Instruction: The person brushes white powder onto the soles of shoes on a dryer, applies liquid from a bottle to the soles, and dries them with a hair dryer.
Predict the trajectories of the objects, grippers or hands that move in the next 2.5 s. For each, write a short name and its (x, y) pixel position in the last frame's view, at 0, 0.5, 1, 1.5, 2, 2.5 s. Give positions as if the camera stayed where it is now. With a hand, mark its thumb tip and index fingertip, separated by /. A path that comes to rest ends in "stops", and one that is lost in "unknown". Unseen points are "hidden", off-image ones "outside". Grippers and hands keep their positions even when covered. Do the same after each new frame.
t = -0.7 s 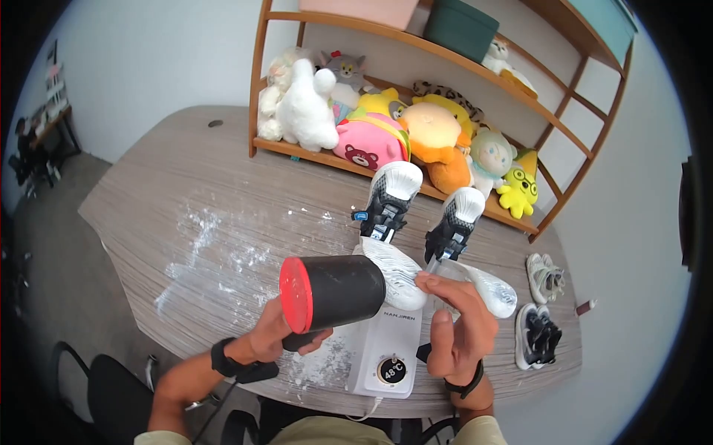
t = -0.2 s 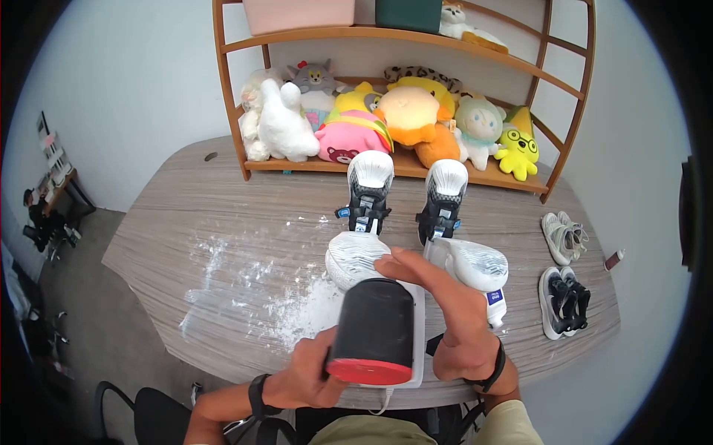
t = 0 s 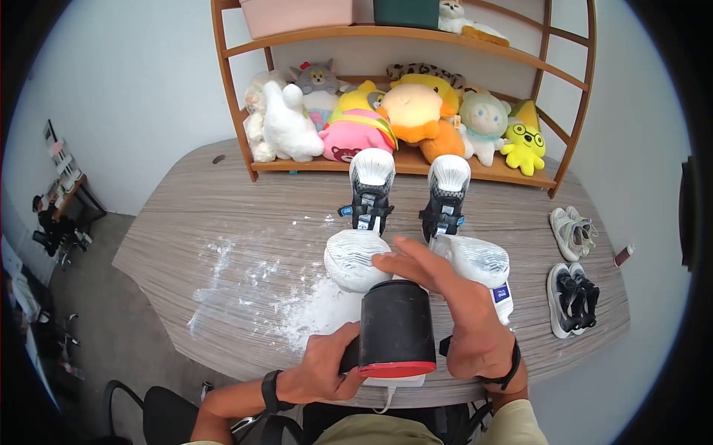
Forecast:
black and red hair dryer: (394, 330) (303, 322) (368, 335) (286, 297) (305, 244) (316, 237)
left hand: (372, 365)/(367, 326) (311, 356)/(314, 321) (363, 346)/(356, 321) (263, 320)/(314, 315) (287, 256)/(319, 266) (300, 246)/(329, 259)
right hand: (470, 363)/(411, 239) (476, 363)/(415, 235) (522, 333)/(418, 231) (429, 368)/(424, 231) (466, 331)/(415, 230) (469, 330)/(418, 230)

